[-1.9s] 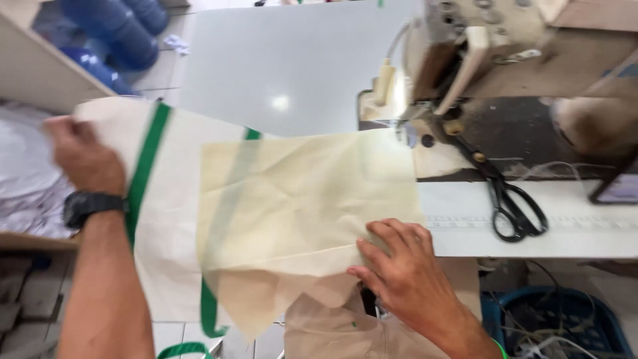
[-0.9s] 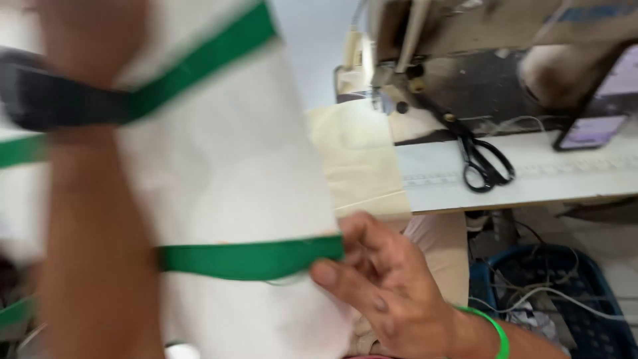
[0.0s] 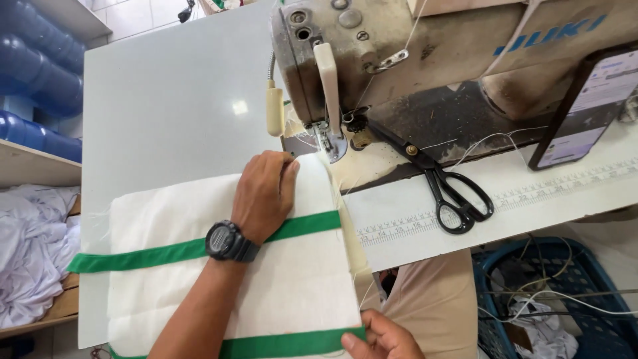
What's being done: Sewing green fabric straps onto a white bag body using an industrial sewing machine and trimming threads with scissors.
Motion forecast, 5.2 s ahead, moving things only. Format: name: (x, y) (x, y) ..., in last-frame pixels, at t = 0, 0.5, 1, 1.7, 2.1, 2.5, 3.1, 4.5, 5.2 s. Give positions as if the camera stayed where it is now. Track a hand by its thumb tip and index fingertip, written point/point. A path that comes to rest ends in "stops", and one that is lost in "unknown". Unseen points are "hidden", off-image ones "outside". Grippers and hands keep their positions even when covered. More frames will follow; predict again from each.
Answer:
white bag panel with green straps: (234, 274) (255, 277) (255, 277) (248, 280) (247, 270) (252, 269) (240, 271) (207, 303) (207, 299)
cream fabric panel: (356, 249) (356, 249) (365, 244) (360, 252) (364, 246) (368, 246) hidden hidden hidden
left hand: (295, 162)/(291, 164) (304, 161)/(299, 162) (304, 164)/(305, 167) (310, 179)/(309, 162) (317, 177)/(312, 168) (313, 171)/(309, 169) (274, 177)/(270, 166) (124, 255)/(131, 243) (99, 241)/(96, 234)
right hand: (347, 332)/(346, 328) (370, 314)/(354, 288) (356, 292)/(347, 279) (351, 310)/(350, 292) (362, 290)/(369, 289) (364, 296)/(382, 283) (339, 286)/(372, 216) (330, 258)/(333, 252) (328, 271)/(331, 256)

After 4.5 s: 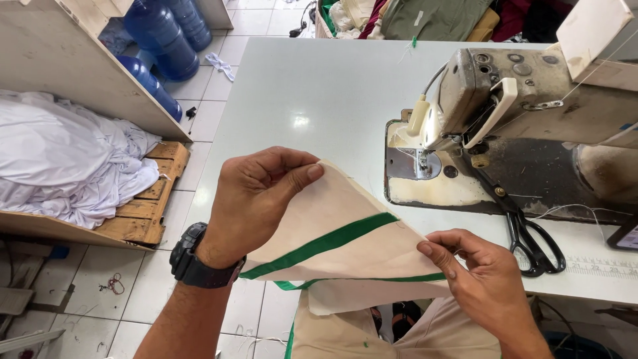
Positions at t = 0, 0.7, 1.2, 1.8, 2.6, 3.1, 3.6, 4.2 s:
white bag panel with green straps: (329, 239) (332, 236) (333, 236) (330, 237) (341, 237) (334, 230) (302, 217) (314, 220)
left hand: (319, 172)/(320, 167) (295, 159)/(290, 154) (291, 156)/(284, 152) (280, 156)/(272, 150) (288, 150)/(281, 148) (242, 110)/(232, 113) (190, 100)/(193, 91) (194, 98)/(196, 95)
right hand: (424, 248)/(423, 247) (420, 257)/(422, 248) (424, 256)/(427, 249) (426, 251)/(428, 253) (437, 248)/(438, 251) (431, 243)/(422, 231) (445, 232)/(443, 220) (457, 223)/(454, 222)

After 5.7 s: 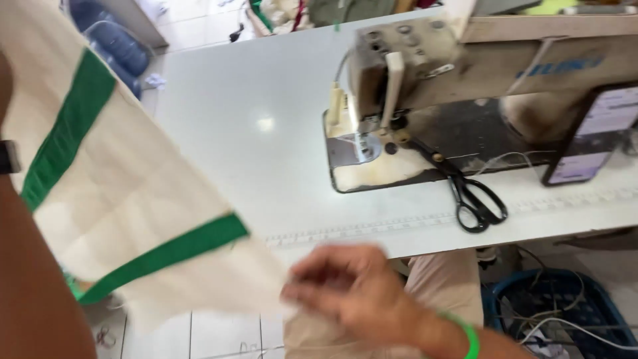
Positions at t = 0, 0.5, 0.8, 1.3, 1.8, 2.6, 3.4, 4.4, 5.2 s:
white bag panel with green straps: (135, 189) (336, 216) (364, 206) (290, 196) (285, 188) (296, 177) (288, 174) (284, 191) (372, 188)

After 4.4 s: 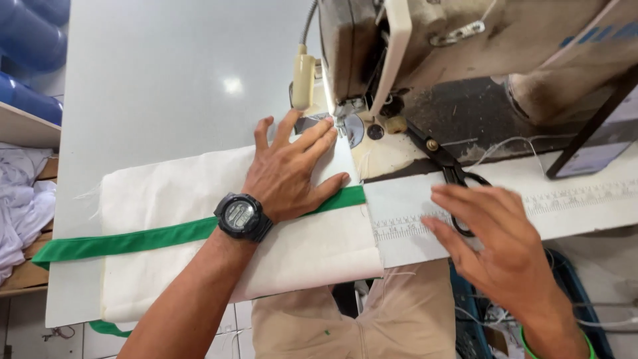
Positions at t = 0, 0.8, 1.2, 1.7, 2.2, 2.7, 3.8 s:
white bag panel with green straps: (239, 229) (361, 222) stops
black smartphone: (600, 130) (600, 130) (616, 123) (611, 123) outside outside outside
left hand: (346, 178)/(335, 132) (345, 183)/(339, 135) (345, 182)/(338, 134) (339, 180)/(333, 135) (338, 172)/(327, 134) (329, 175)/(323, 134) (327, 172)/(313, 135)
right hand: (426, 229)/(431, 199) (585, 210)/outside (555, 162)/outside (564, 158)/outside outside outside outside

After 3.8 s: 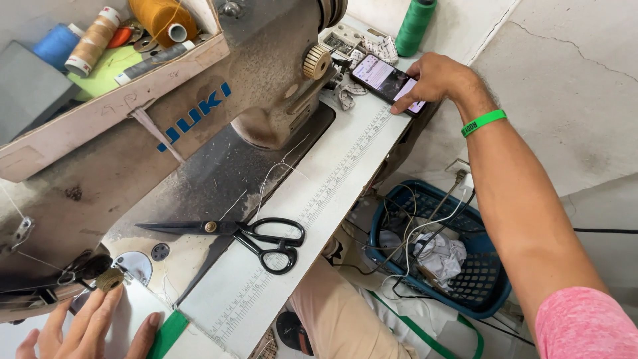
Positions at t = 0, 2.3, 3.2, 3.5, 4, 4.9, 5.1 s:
white bag panel with green straps: (169, 334) (169, 334) outside outside outside outside outside
left hand: (156, 310)/(117, 290) (150, 323)/(104, 289) (163, 351)/(152, 346) (176, 350)/(159, 347) outside outside outside
right hand: (395, 113)/(406, 92) (305, 241)/(285, 193) outside (241, 358)/(226, 354) outside outside outside

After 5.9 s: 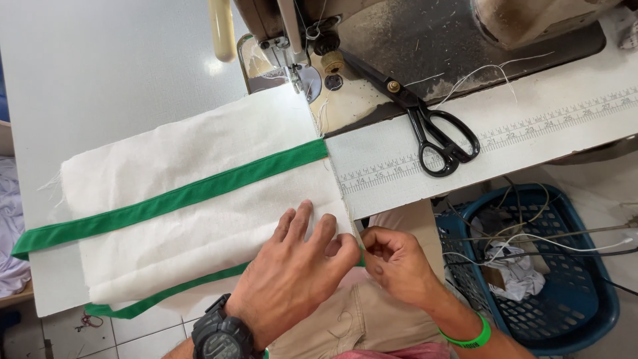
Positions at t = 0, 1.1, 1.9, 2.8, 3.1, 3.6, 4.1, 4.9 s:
white bag panel with green straps: (211, 204) (207, 207) (204, 194) (206, 191) (200, 188) (199, 182) (201, 197) (193, 188)
left hand: (329, 245)/(341, 242) (336, 249)/(348, 243) (303, 157)/(308, 147) (320, 169)/(311, 157) (320, 170)/(309, 156) (318, 161)/(308, 145) (309, 139)/(299, 128) (299, 117)/(291, 101)
right hand: (359, 255)/(365, 263) (352, 213)/(344, 197) (346, 214)/(342, 200) (345, 216)/(338, 205) (338, 214)/(336, 202) (333, 201)/(335, 191) (324, 179)/(327, 172) (314, 166)/(316, 146)

